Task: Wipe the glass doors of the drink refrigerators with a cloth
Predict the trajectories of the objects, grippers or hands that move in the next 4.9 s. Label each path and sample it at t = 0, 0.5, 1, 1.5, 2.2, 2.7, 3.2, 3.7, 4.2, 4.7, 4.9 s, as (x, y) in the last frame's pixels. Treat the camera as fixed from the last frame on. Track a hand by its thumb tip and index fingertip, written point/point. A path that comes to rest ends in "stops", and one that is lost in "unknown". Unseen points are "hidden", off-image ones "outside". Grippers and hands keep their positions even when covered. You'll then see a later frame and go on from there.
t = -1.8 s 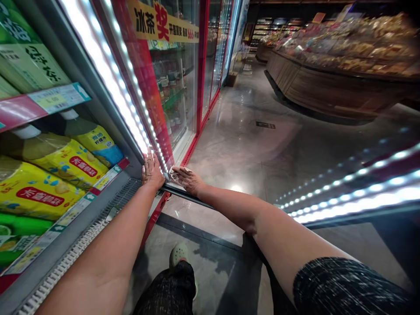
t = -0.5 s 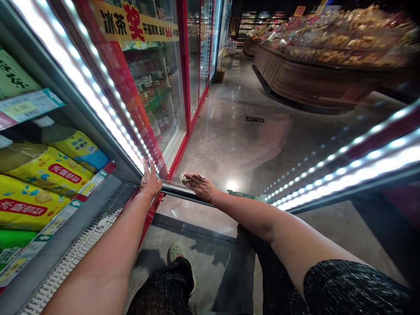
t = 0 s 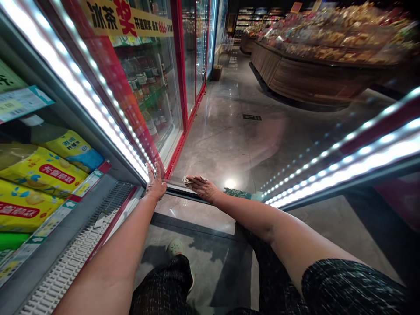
beige cleaning cloth: (192, 181) (205, 186) (209, 185) (223, 189) (239, 190) (251, 194) (266, 197) (286, 195) (297, 197) (332, 189) (316, 192)
left hand: (163, 183)/(155, 162) (169, 182)/(157, 164) (176, 185)/(164, 166) (182, 183)/(168, 165) (191, 184)/(178, 167) (195, 184)/(178, 167) (197, 183)/(178, 167) (198, 183)/(178, 167) (202, 182)/(181, 166) (205, 181)/(190, 161) (205, 181)/(192, 160)
right hand: (195, 188)/(184, 185) (209, 193)/(198, 189) (215, 193)/(204, 188) (227, 196)/(217, 193) (244, 199)/(234, 194) (258, 202)/(246, 196) (270, 203)/(258, 194) (296, 208)/(279, 194) (308, 213)/(291, 195) (319, 201)/(324, 184) (310, 203)/(313, 187)

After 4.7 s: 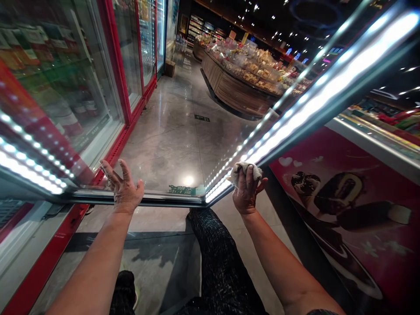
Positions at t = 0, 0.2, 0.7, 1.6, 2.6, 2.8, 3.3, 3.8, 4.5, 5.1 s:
beige cleaning cloth: (244, 173) (236, 177) (228, 174) (200, 180) (184, 177) (184, 165) (175, 168) (158, 168) (140, 170) (127, 164)
left hand: (143, 181)/(120, 158) (143, 181)/(123, 156) (142, 180)/(127, 157) (139, 180)/(131, 160) (136, 181)/(130, 161) (134, 180)/(126, 160) (129, 181)/(118, 159) (125, 181)/(114, 158) (117, 179)/(103, 158) (105, 178)/(90, 158)
right hand: (238, 184)/(239, 170) (234, 187)/(233, 174) (224, 182)/(225, 169) (205, 186)/(194, 176) (188, 184)/(174, 176) (185, 178)/(171, 169) (175, 180)/(160, 170) (161, 180)/(144, 171) (144, 182)/(127, 175) (132, 177)/(113, 169)

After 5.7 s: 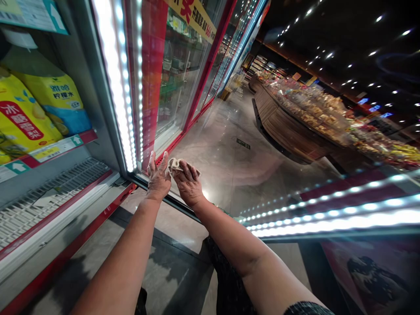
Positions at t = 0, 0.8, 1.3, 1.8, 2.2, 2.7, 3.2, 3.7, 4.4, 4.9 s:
beige cleaning cloth: (178, 166) (167, 159) (157, 156) (151, 154) (145, 144) (136, 145) (125, 139) (121, 124) (130, 125) (141, 131)
left hand: (168, 171)/(168, 154) (157, 168)/(154, 149) (149, 164)/(145, 146) (139, 166)/(123, 146) (137, 161)/(120, 144) (130, 160)/(123, 142) (124, 160)/(115, 141) (123, 153)/(111, 128) (115, 136)/(107, 110) (133, 130)/(121, 109)
right hand: (178, 179)/(170, 170) (165, 172)/(157, 162) (156, 168)/(148, 159) (150, 165)/(144, 156) (141, 158)/(136, 150) (133, 156)/(129, 151) (128, 153)/(115, 144) (126, 140)/(110, 131) (132, 138)/(116, 125) (137, 146)/(130, 134)

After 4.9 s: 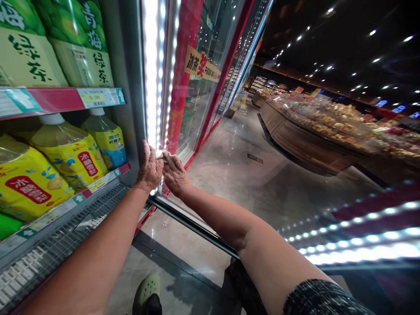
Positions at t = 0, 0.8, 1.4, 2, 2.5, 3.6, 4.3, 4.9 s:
beige cleaning cloth: (166, 160) (177, 177) (191, 175) (200, 193) (209, 198) (239, 210) (255, 226) (291, 240)
left hand: (161, 161)/(152, 144) (161, 168)/(151, 145) (165, 174)/(156, 151) (169, 176)/(159, 153) (173, 177)/(160, 155) (184, 191)/(169, 168) (191, 195)/(175, 173) (194, 197)/(178, 175)
right hand: (163, 173)/(157, 163) (179, 186)/(171, 176) (193, 189)/(184, 178) (203, 202)/(194, 194) (213, 210)/(203, 202) (243, 223)/(233, 213) (259, 236)/(249, 224) (282, 244)/(285, 229)

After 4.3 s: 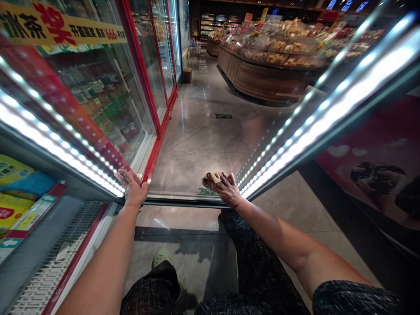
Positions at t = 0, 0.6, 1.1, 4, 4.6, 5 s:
beige cleaning cloth: (212, 181) (240, 178) (249, 173) (234, 166) (216, 168) (210, 164)
left hand: (147, 183)/(121, 170) (151, 183)/(124, 171) (155, 181)/(129, 170) (157, 184)/(133, 167) (155, 182)/(134, 167) (151, 180)/(130, 165)
right hand: (218, 186)/(206, 182) (236, 184)/(234, 172) (249, 182)/(246, 169) (229, 176)/(221, 165) (215, 177)/(202, 167) (208, 175)/(195, 166)

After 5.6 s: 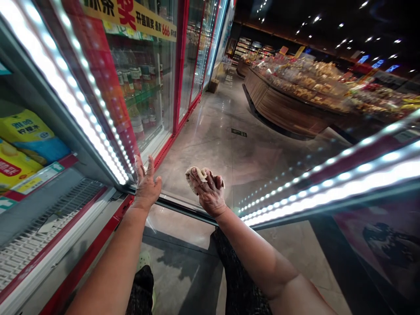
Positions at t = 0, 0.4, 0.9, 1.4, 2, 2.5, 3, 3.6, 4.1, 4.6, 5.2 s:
beige cleaning cloth: (199, 179) (191, 172) (177, 172) (167, 166) (155, 158) (146, 156) (138, 154) (128, 153) (120, 153) (112, 141) (110, 150)
left hand: (160, 177)/(149, 155) (159, 178)/(150, 154) (158, 176)/(152, 156) (145, 174)/(138, 154) (145, 176)/(139, 153) (139, 173)/(137, 153) (134, 172)/(130, 153) (122, 162)/(103, 142) (110, 162)/(95, 140) (96, 159)/(82, 134) (88, 152)/(76, 127)
right hand: (203, 186)/(189, 174) (194, 181)/(179, 170) (179, 180)/(165, 170) (170, 175)/(154, 164) (161, 169)/(143, 157) (151, 166)/(133, 155) (141, 165)/(125, 154) (127, 163)/(115, 154) (116, 161)/(110, 153) (105, 153)/(100, 149) (108, 158)/(96, 154)

